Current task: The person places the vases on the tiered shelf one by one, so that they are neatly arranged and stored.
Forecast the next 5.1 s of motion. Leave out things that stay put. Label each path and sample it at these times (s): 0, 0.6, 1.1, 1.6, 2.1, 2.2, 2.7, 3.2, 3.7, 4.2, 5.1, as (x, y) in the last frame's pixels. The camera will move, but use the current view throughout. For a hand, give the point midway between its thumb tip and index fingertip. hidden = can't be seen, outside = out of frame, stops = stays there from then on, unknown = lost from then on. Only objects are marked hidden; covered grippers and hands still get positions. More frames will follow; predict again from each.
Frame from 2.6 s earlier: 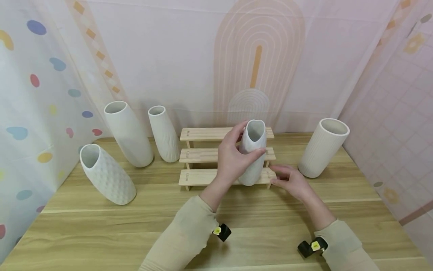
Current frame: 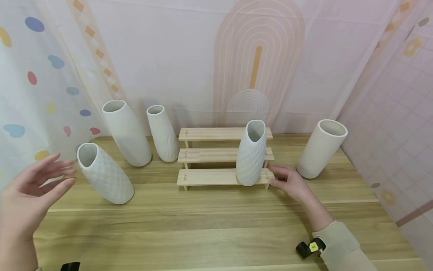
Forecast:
white textured vase with heart-shaped mouth: (106, 174) (106, 174) (106, 174) (112, 171) (140, 159) (148, 159) (184, 157) (203, 155) stops
left hand: (58, 169) (84, 163) (86, 162) (92, 159) (120, 145) (129, 144) (169, 141) (190, 140) (192, 139) (193, 138) (158, 126)

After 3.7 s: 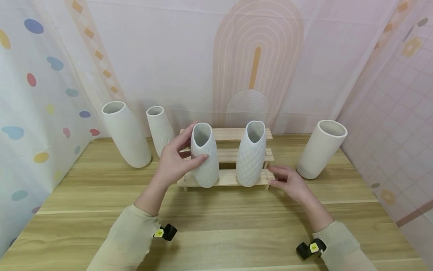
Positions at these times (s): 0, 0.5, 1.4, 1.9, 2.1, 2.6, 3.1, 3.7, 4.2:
slim white tapered vase: (162, 133) (162, 133) (162, 133) (162, 133) (162, 133) (162, 133) (163, 136) (162, 133) (151, 117)
left hand: (192, 140) (193, 139) (158, 127) (145, 111) (147, 111) (150, 114) (153, 119) (150, 117) (139, 97)

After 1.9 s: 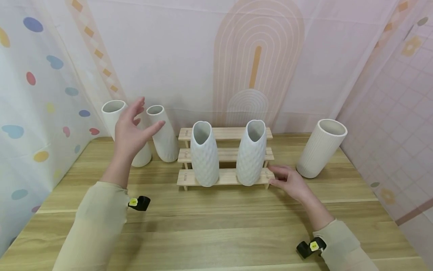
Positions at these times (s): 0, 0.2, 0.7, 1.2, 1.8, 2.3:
slim white tapered vase: (163, 134) (163, 134) (163, 134) (164, 135) (162, 132) (152, 115)
left hand: (145, 110) (147, 110) (150, 113) (153, 118) (150, 116) (139, 96)

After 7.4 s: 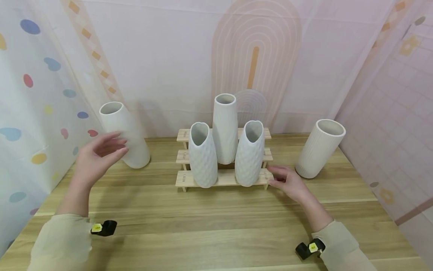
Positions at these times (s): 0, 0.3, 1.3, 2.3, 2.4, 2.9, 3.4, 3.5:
tall white rounded vase: (125, 135) (125, 135) (125, 135) (125, 135) (126, 135) (127, 137) (128, 126) (128, 121)
left hand: (116, 142) (94, 145) (106, 128) (114, 126) (114, 126) (116, 127) (118, 116) (117, 112)

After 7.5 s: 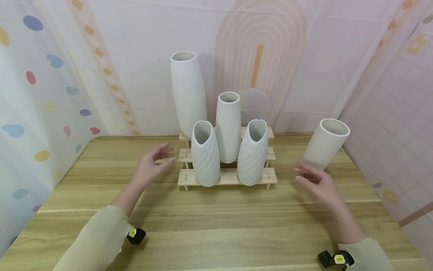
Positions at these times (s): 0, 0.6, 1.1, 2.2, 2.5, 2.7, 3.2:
wide white cylindrical vase: (325, 147) (325, 147) (325, 147) (324, 150) (325, 149) (325, 141) (306, 115)
left hand: (165, 151) (174, 174) (177, 175) stops
right hand: (285, 170) (318, 166) (324, 160) (307, 153) (308, 153) (305, 146) (287, 123)

